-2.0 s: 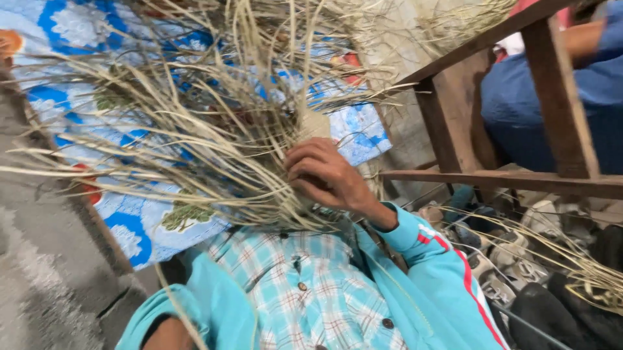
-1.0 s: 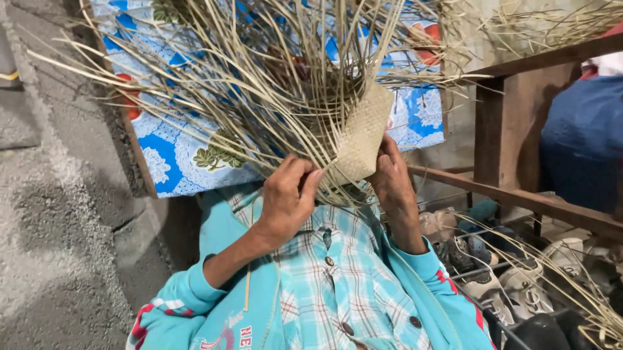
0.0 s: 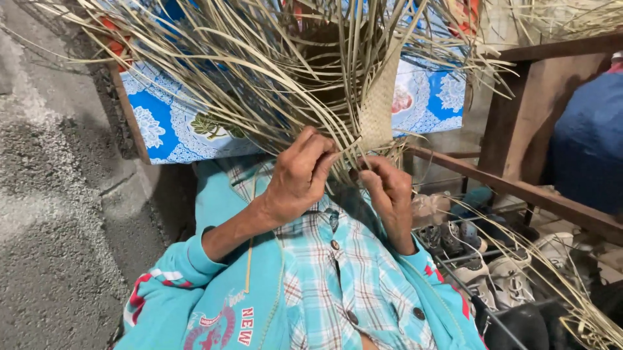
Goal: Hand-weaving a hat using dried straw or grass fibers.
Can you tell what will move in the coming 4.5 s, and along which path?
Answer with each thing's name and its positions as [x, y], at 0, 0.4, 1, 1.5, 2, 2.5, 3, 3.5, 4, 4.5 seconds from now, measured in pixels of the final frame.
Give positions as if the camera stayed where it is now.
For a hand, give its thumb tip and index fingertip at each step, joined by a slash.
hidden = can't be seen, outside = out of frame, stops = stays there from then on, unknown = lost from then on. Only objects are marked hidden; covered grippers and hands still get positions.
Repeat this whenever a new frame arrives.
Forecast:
partly woven straw hat with loose fibers: [339, 93] [337, 93] [342, 91] [350, 90] [351, 92] [355, 92] [357, 91] [352, 91] [353, 93] [350, 97]
left hand: [337, 149]/[332, 155] [335, 151]/[336, 153] [331, 157]/[343, 151] [350, 152]/[352, 154] [350, 151]/[352, 154] [366, 159]/[357, 162] [357, 149]/[365, 151] [353, 149]/[361, 148] [356, 154]/[362, 153] [359, 164]/[360, 163]
right hand: [365, 171]/[354, 172] [372, 168]/[374, 157] [333, 164]/[338, 159] [344, 167]/[349, 171] [355, 167]/[357, 164] [374, 186]/[374, 182] [363, 163]/[368, 162] [365, 163]/[369, 155] [360, 170]/[367, 170] [363, 199]/[363, 197]

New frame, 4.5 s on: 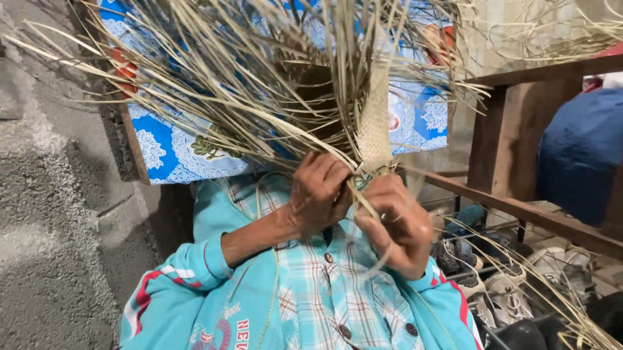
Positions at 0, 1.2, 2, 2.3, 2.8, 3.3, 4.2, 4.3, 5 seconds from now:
left hand: [351, 177]/[352, 175] [357, 159]/[358, 159] [354, 164]/[360, 160] [356, 166]/[359, 159] [347, 154]/[358, 150] [355, 172]/[360, 163] [353, 167]/[355, 170] [348, 168]/[351, 174] [365, 175]/[352, 172]
right hand: [354, 210]/[355, 208] [367, 174]/[365, 171] [356, 177]/[361, 170] [356, 200]/[363, 197] [372, 178]/[375, 166] [372, 165]/[371, 168] [374, 185]/[356, 158] [374, 183]/[365, 168] [518, 236]/[473, 224]

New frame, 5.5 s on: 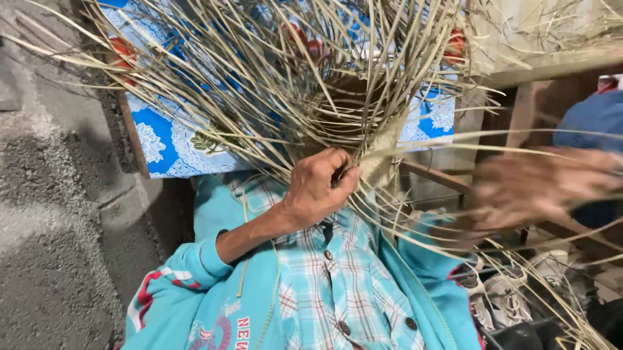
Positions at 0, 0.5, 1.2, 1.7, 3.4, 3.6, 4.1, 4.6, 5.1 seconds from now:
left hand: [356, 172]/[344, 178] [357, 177]/[358, 166] [348, 171]/[344, 170] [359, 176]/[355, 167] [352, 170]/[356, 162] [356, 172]/[346, 174] [328, 173]/[329, 173] [326, 170]/[333, 173] [334, 166]/[342, 172]
right hand: [530, 176]/[509, 185] [373, 180]/[379, 181] [353, 173]/[351, 162] [356, 175]/[354, 164] [418, 237]/[403, 225] [371, 205]/[370, 195] [374, 185]/[365, 182] [341, 184]/[340, 176] [350, 183]/[347, 185]

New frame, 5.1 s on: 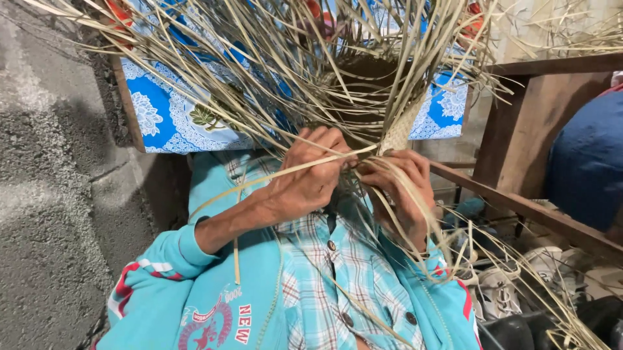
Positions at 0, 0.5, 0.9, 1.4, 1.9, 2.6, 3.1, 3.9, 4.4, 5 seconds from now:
partly woven straw hat with loose fibers: [364, 103] [369, 104] [369, 106] [374, 107] [373, 103] [372, 105] stops
left hand: [344, 157]/[352, 164] [357, 162]/[355, 172] [364, 162]/[366, 171] [375, 166]/[370, 172] [376, 157]/[379, 164] [382, 162]/[382, 163] [382, 161]/[382, 165] [380, 164]/[379, 169] [383, 155]/[389, 162] [388, 160]/[389, 162]
right hand: [362, 176]/[358, 177] [362, 190]/[360, 183] [368, 186]/[369, 186] [403, 184]/[403, 178] [377, 193]/[378, 191] [384, 176]/[384, 177] [403, 180]/[404, 174] [406, 186]/[403, 181] [382, 177]/[388, 174] [397, 174]/[393, 180]

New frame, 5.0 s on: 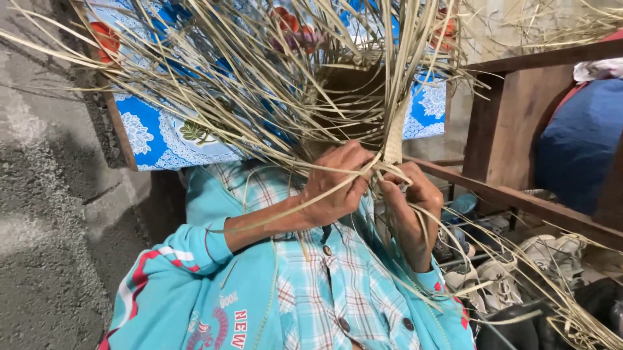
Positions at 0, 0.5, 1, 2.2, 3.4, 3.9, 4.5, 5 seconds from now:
partly woven straw hat with loose fibers: [356, 115] [355, 112] [355, 111] [352, 115] [347, 120] [349, 125] [352, 120] [354, 116]
left hand: [373, 165]/[374, 167] [366, 171]/[368, 174] [369, 172]/[368, 176] [363, 173]/[364, 175] [370, 171]/[365, 172] [354, 171]/[351, 173] [371, 175]/[367, 179] [375, 168]/[365, 160]
right hand: [382, 178]/[378, 185] [376, 165]/[377, 157] [377, 176]/[372, 163] [397, 184]/[396, 186] [414, 237]/[393, 222] [610, 198]/[611, 195] [396, 209]/[389, 190] [371, 172]/[373, 166]

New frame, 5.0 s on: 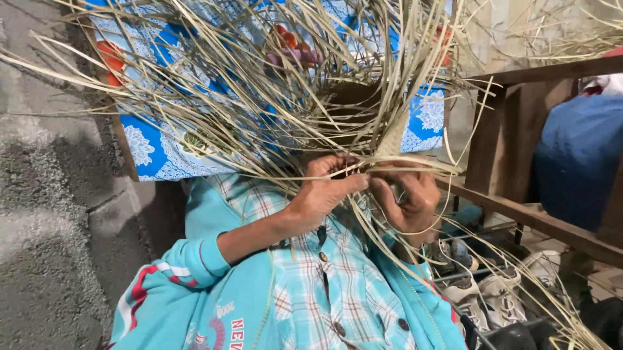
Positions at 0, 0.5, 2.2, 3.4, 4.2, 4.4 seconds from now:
left hand: [375, 176]/[366, 167] [367, 172]/[354, 161] [362, 168]/[362, 181] [364, 159]/[359, 172] [341, 175]/[336, 183] [339, 174]/[334, 183]
right hand: [372, 179]/[373, 174] [368, 168]/[364, 157] [365, 186]/[373, 183] [350, 242]/[345, 211] [372, 194]/[366, 190] [378, 186]/[374, 184]

